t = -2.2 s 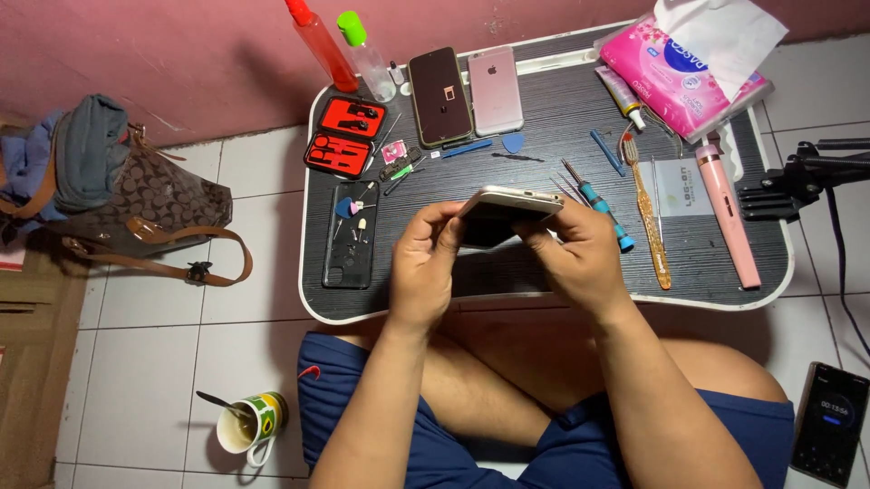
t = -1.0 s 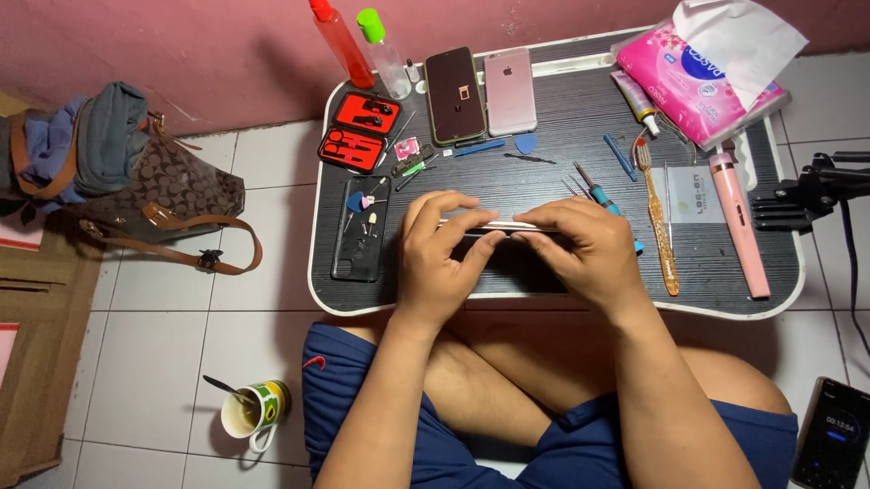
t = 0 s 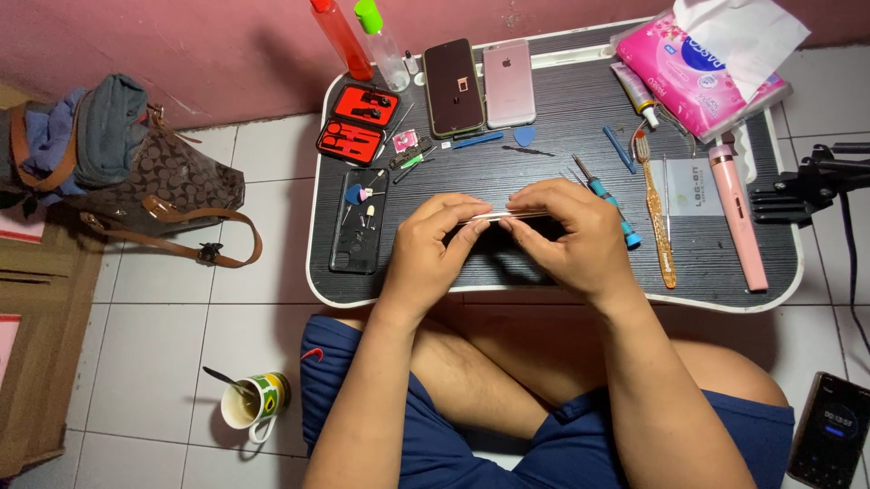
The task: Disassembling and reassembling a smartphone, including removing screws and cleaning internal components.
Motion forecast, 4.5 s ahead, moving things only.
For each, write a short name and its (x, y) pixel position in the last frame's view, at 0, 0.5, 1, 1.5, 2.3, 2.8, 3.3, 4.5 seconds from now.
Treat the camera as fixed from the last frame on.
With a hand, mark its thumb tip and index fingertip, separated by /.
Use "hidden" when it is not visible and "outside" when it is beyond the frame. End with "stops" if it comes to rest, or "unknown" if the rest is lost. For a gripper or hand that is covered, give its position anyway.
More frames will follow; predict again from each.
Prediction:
gold iPhone with white front: (498, 220) (490, 219) (471, 224) (477, 219) (449, 219) (401, 245) (437, 205) (418, 298)
left hand: (487, 222)/(494, 212) (481, 219)/(488, 210) (468, 225)/(473, 215) (462, 228)/(460, 208) (384, 195)/(393, 185) (366, 198)/(383, 212) (434, 185)/(402, 158) (429, 274)/(460, 232)
right hand: (509, 222)/(510, 208) (501, 214)/(499, 210) (483, 218)/(480, 218) (499, 213)/(495, 207) (503, 233)/(484, 223) (413, 438)/(448, 458) outside (440, 186)/(427, 168)

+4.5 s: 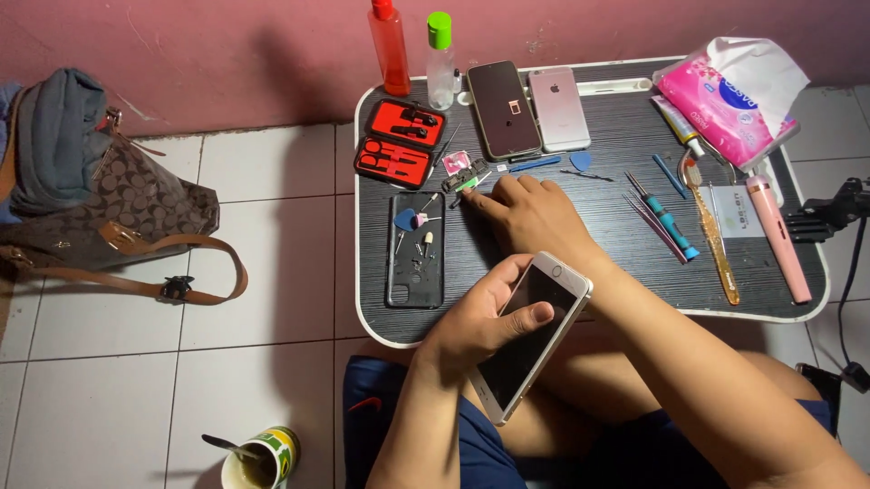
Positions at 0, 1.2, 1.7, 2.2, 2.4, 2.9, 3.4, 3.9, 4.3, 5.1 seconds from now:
gold iPhone with white front: (527, 337) (505, 306) (502, 305) (479, 316) (479, 325) (510, 281) (530, 335) (511, 324) (511, 302) (523, 307)
small black precision screwdriver: (439, 156) (439, 149) (594, 113) (590, 222) (585, 229) (599, 126) (455, 177) (434, 204) (548, 159) (543, 210)
left hand: (552, 312)/(558, 265) (511, 271)/(519, 232) (505, 269)/(508, 231) (469, 270)/(493, 241) (475, 270)/(494, 244) (501, 261)/(468, 205) (525, 307)/(514, 241) (509, 286)/(489, 238) (520, 267)/(509, 248) (537, 276)/(521, 258)
right hand: (487, 213)/(471, 194) (459, 144)/(459, 138) (590, 125)/(600, 94) (586, 223)/(594, 221) (582, 227)/(588, 223) (584, 138)/(608, 91) (453, 209)/(450, 140) (438, 230)/(420, 173) (540, 192)/(556, 110) (536, 248)/(541, 169)

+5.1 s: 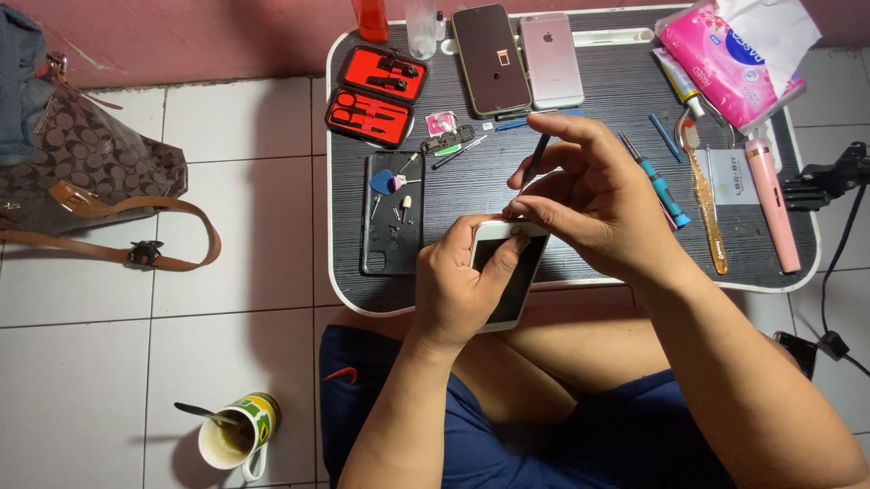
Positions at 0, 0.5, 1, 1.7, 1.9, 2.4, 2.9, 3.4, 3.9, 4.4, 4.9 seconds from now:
gold iPhone with white front: (506, 277) (515, 274) (521, 283) (537, 301) (536, 307) (562, 271) stops
small black precision screwdriver: (531, 167) (541, 175) (524, 168) (539, 171) (547, 173) (571, 157) (569, 154) (576, 152) (574, 156) stops
left hand: (522, 243)/(506, 223) (528, 243)/(514, 226) (533, 233)/(523, 230) (600, 282)/(537, 195) (586, 265)/(531, 200) (599, 210)/(583, 203) (602, 205)/(579, 196) (592, 203)/(578, 196) (584, 203)/(571, 199) (591, 202)/(573, 199) (597, 208)/(574, 201)
right hand: (522, 212)/(532, 120) (548, 174)/(548, 140) (522, 161)/(522, 117) (536, 174)/(526, 118) (540, 187)/(549, 126) (570, 166)/(574, 129) (568, 160)/(571, 114) (560, 157)/(570, 115) (575, 153)/(571, 112) (560, 161)/(568, 116) (569, 158)/(563, 117)

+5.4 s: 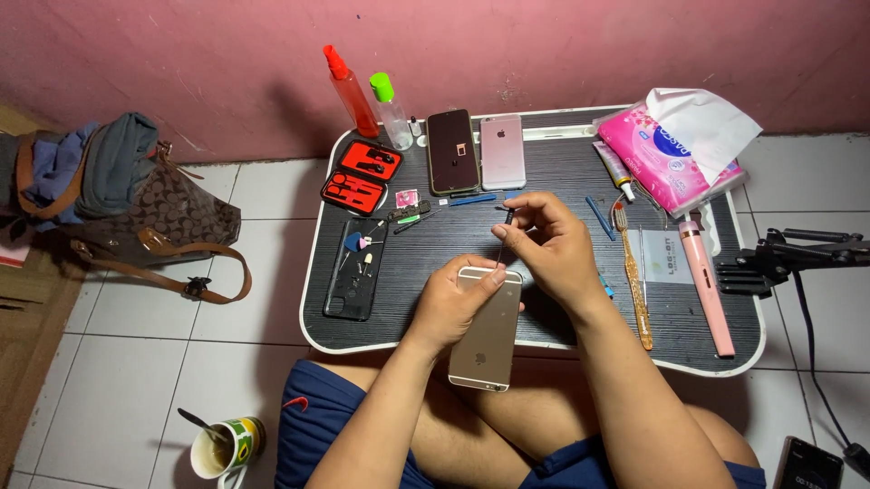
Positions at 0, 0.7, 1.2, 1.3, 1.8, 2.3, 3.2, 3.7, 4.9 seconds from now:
small black precision screwdriver: (506, 234) (499, 234) (503, 230) (502, 230) (382, 237) (354, 241) (517, 232) (511, 236) (509, 240)
left hand: (517, 280)/(506, 271) (515, 279)/(504, 272) (511, 274)/(502, 271) (512, 274)/(503, 271) (494, 270)/(491, 263) (493, 273)/(488, 264) (512, 295)/(499, 281) (513, 295)/(499, 280) (508, 279)/(502, 278)
right hand: (501, 230)/(508, 204) (493, 239)/(499, 201) (482, 233)/(504, 205) (480, 235)/(503, 204) (377, 247)/(366, 216) (357, 249)/(350, 234) (518, 230)/(527, 192) (510, 239)/(518, 200) (507, 229)/(508, 206)

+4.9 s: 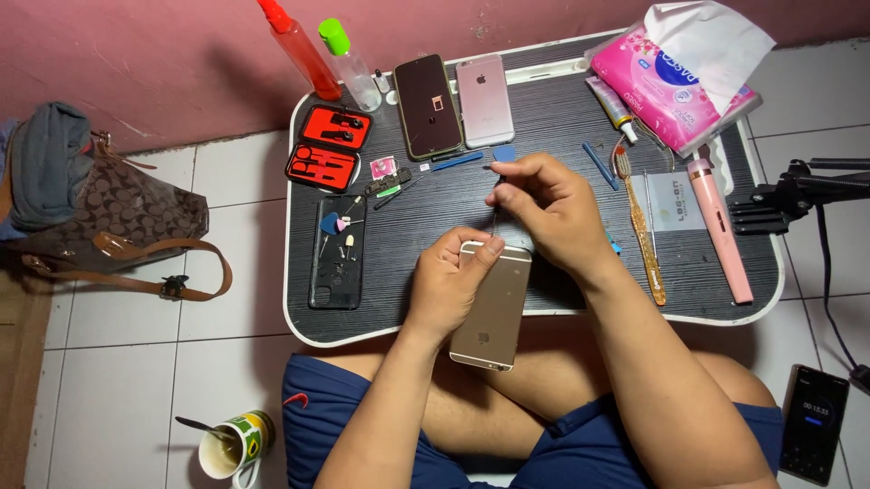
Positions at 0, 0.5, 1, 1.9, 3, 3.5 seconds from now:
right hand: (493, 192)/(493, 165) (492, 208)/(489, 164) (487, 213)/(492, 164) (485, 212)/(497, 160) (503, 213)/(486, 165) (475, 213)/(480, 171)

